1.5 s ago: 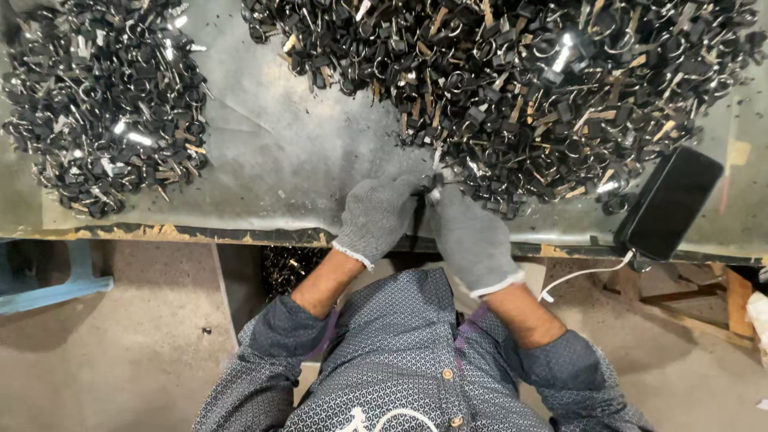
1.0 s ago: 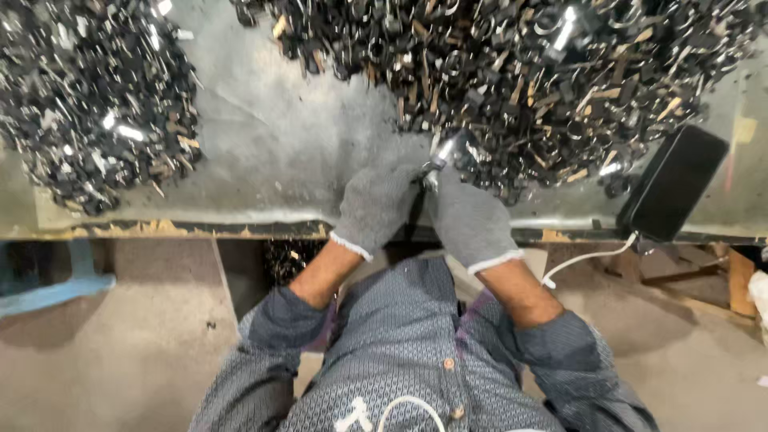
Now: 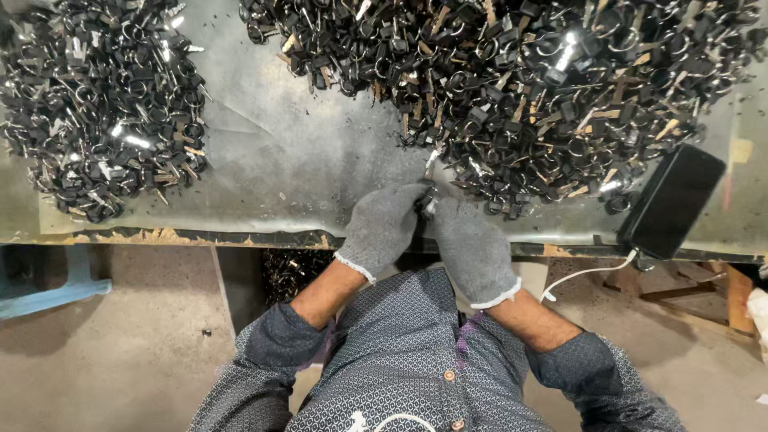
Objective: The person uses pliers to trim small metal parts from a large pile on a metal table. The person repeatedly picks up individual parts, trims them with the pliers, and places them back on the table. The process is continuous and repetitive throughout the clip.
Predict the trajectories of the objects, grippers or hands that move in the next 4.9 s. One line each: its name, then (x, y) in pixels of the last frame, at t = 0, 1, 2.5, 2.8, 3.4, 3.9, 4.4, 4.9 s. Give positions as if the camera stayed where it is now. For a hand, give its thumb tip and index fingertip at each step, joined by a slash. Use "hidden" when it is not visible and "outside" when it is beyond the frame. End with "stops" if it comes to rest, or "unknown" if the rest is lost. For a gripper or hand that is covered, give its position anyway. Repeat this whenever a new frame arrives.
small metal pliers: (430, 206) (430, 207) (420, 223) (438, 211) (429, 202) (437, 189) (427, 199) (424, 218)
left hand: (410, 207)/(421, 187) (409, 206)/(421, 186) (432, 197)/(443, 189) (418, 205)/(417, 191) (412, 208)/(416, 186) (411, 209)/(411, 177) (409, 205)/(408, 198) (407, 218)/(399, 220)
right hand: (444, 221)/(450, 213) (444, 225)/(451, 218) (422, 249)/(437, 235) (432, 225)/(437, 187) (436, 213)/(448, 205) (437, 212)/(445, 179) (434, 219)/(445, 202) (419, 236)/(431, 227)

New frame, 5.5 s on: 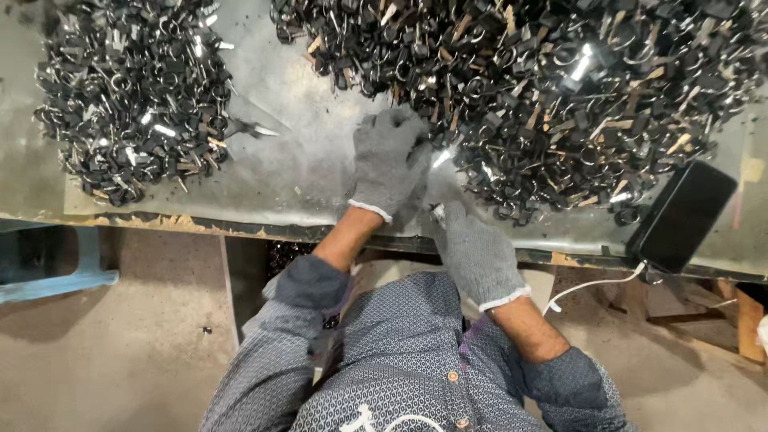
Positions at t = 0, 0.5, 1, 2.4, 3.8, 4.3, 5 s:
black-headed keys on a ring: hidden (416, 192) (431, 187) (426, 185) (431, 205) (428, 210) (442, 205)
left hand: (428, 155)/(423, 141) (418, 206)/(414, 184) (425, 213)/(420, 198) (411, 211)/(419, 188) (420, 219)/(416, 217) (419, 221)/(415, 221) (448, 192)/(458, 181)
right hand: (440, 229)/(456, 222) (436, 234)/(453, 229) (441, 226)/(451, 189) (452, 223)/(449, 203) (451, 226)/(463, 218) (423, 227)/(428, 223) (439, 244)/(462, 232)

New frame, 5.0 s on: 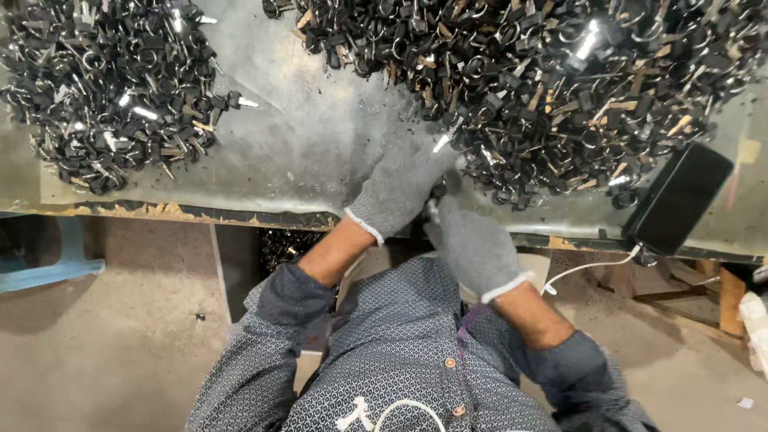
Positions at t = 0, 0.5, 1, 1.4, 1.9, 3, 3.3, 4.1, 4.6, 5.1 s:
small metal pliers: (432, 210) (429, 189) (432, 185) (432, 190) (425, 199) (443, 203) (443, 205) (433, 178) (435, 187) (427, 197)
black-headed keys on a ring: (438, 190) (427, 178) (423, 177) (419, 181) (419, 181) hidden hidden hidden hidden hidden
black-headed keys on a ring: hidden hidden hidden hidden hidden (417, 144) (426, 150) (434, 163) (437, 171) (431, 167)
left hand: (444, 176)/(454, 164) (418, 184)/(426, 167) (415, 192)/(418, 176) (409, 192)/(414, 173) (412, 203)/(406, 199) (420, 188)/(417, 176) (435, 152)/(418, 152) (423, 186)/(424, 170) (419, 183)/(424, 173) (410, 193)/(420, 173)
right hand: (434, 228)/(458, 216) (444, 196)/(452, 195) (439, 206)/(447, 191) (428, 212)/(434, 211) (446, 211)/(460, 210) (441, 217)/(458, 186) (440, 219)/(457, 198) (440, 204)/(450, 208) (443, 196)/(459, 194) (447, 205)/(449, 190)

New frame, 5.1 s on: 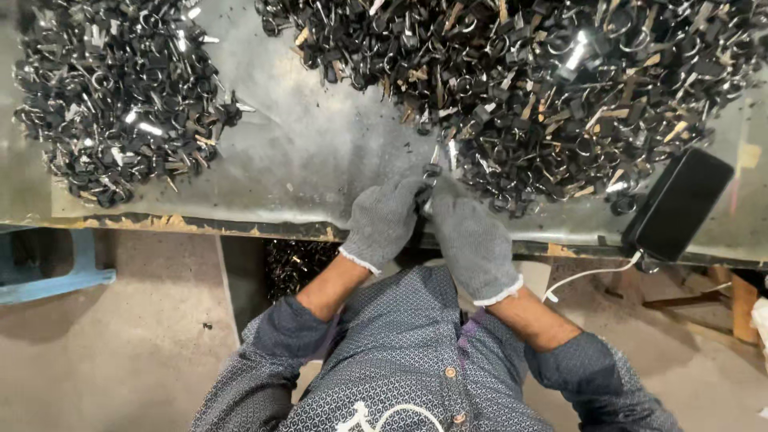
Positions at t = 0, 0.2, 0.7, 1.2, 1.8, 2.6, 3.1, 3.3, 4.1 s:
small metal pliers: (427, 205) (430, 198) (444, 205) (430, 207) (446, 225) (436, 195) (431, 198) (440, 190) (441, 199)
black-headed keys on a ring: (431, 175) (436, 175) (436, 193) (431, 191) (437, 194) (436, 185) (435, 176) (430, 180) (434, 186)
left hand: (410, 201)/(420, 181) (414, 205)/(428, 183) (421, 204)/(409, 204) (413, 211)/(409, 213) (426, 209)/(436, 202) (418, 193)/(421, 182) (408, 204)/(424, 181) (417, 200)/(416, 180) (407, 207)/(398, 208)
right hand: (447, 213)/(449, 198) (448, 218)/(458, 207) (448, 224)/(455, 205) (433, 224)/(443, 227) (446, 233)/(455, 211) (446, 208)/(457, 205) (441, 209)/(453, 204) (437, 208)/(450, 182) (446, 215)/(459, 196)

